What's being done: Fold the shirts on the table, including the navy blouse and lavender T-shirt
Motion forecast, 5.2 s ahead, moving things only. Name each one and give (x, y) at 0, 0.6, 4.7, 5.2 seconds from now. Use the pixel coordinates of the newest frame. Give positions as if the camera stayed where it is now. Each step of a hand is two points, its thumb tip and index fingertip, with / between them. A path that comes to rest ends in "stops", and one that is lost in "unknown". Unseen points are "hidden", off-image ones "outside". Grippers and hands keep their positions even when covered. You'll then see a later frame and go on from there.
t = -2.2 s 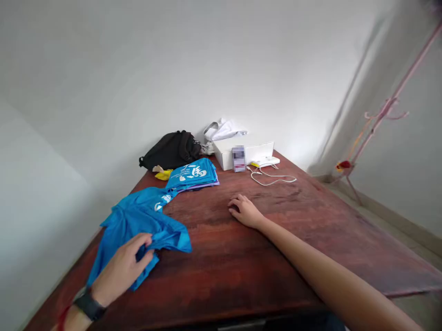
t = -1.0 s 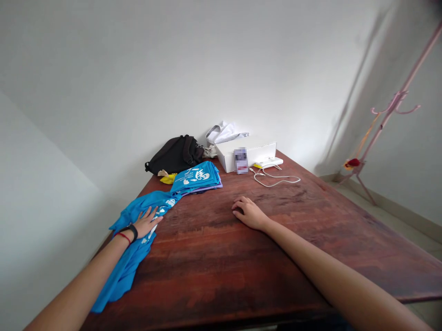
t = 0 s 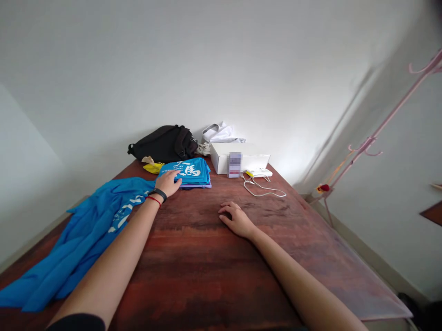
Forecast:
blue T-shirt with white print: (188, 170) (188, 170) (205, 246) (206, 239)
right hand: (222, 217)/(219, 215) (222, 218)/(218, 216) (221, 213)/(221, 221) (228, 206)/(222, 215)

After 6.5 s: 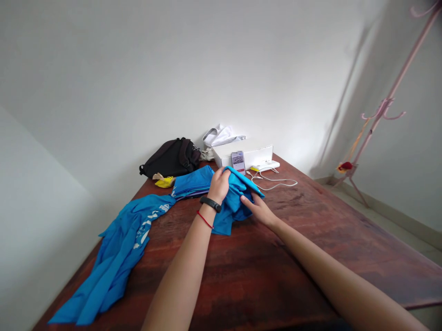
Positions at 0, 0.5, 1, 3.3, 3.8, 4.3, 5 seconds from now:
blue T-shirt with white print: (233, 198) (220, 190) (206, 192) (235, 238) (163, 270) (53, 320) (117, 260)
right hand: (242, 197)/(240, 184) (265, 180)/(261, 179) (290, 175)/(283, 178) (243, 196)/(241, 183) (235, 210)/(231, 195) (231, 216)/(227, 203) (230, 223)/(225, 215)

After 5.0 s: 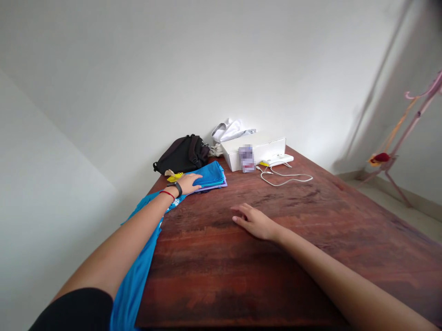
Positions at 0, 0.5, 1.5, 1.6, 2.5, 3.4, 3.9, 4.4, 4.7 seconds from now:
royal blue patterned jersey: (209, 175) (210, 177) (214, 184) (227, 207) (259, 218) (262, 244) (258, 248) stops
right hand: (234, 218)/(230, 210) (234, 219)/(231, 214) (235, 208)/(232, 206) (240, 201)/(234, 207) (247, 192)/(249, 200) (236, 213)/(238, 213) (230, 221)/(230, 219) (234, 224)/(237, 220) (234, 223)/(237, 220)

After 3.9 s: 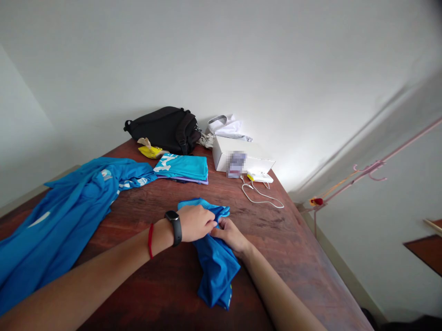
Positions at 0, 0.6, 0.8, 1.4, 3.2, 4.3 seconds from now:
royal blue patterned jersey: (214, 255) (215, 255) (214, 255) (213, 256) (199, 224) (195, 237)
left hand: (215, 222)/(206, 230) (211, 227)/(204, 233) (211, 227)/(203, 234) (204, 225)/(193, 229) (176, 215)/(190, 196) (217, 241)/(215, 231)
right hand: (207, 231)/(205, 227) (210, 236)/(212, 230) (210, 235)/(212, 230) (211, 236)/(216, 235) (253, 201)/(259, 200) (222, 217)/(213, 217)

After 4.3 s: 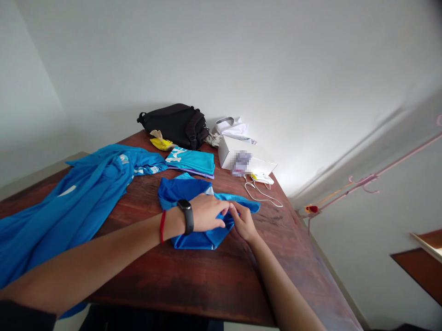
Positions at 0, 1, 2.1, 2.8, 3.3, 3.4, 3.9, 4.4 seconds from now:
royal blue patterned jersey: (204, 221) (205, 247) (213, 221) (244, 233) (258, 222) (258, 229) (277, 250) (263, 236)
right hand: (230, 204)/(220, 205) (216, 217)/(212, 215) (229, 209)/(237, 191) unknown

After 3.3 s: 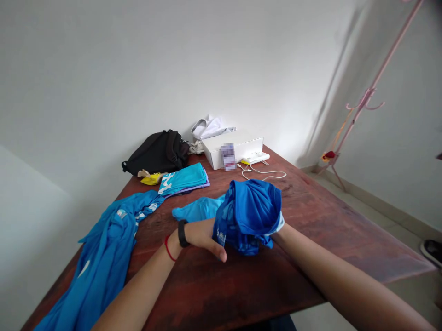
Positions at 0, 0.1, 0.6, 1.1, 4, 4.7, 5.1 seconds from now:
royal blue patterned jersey: (247, 216) (252, 222) (270, 241) (255, 230) (123, 206) stops
left hand: (225, 266)/(248, 230) (228, 288)/(257, 253) (250, 251)/(257, 223) (251, 248)/(262, 248) (155, 189)/(150, 179) (190, 181)/(193, 176) unknown

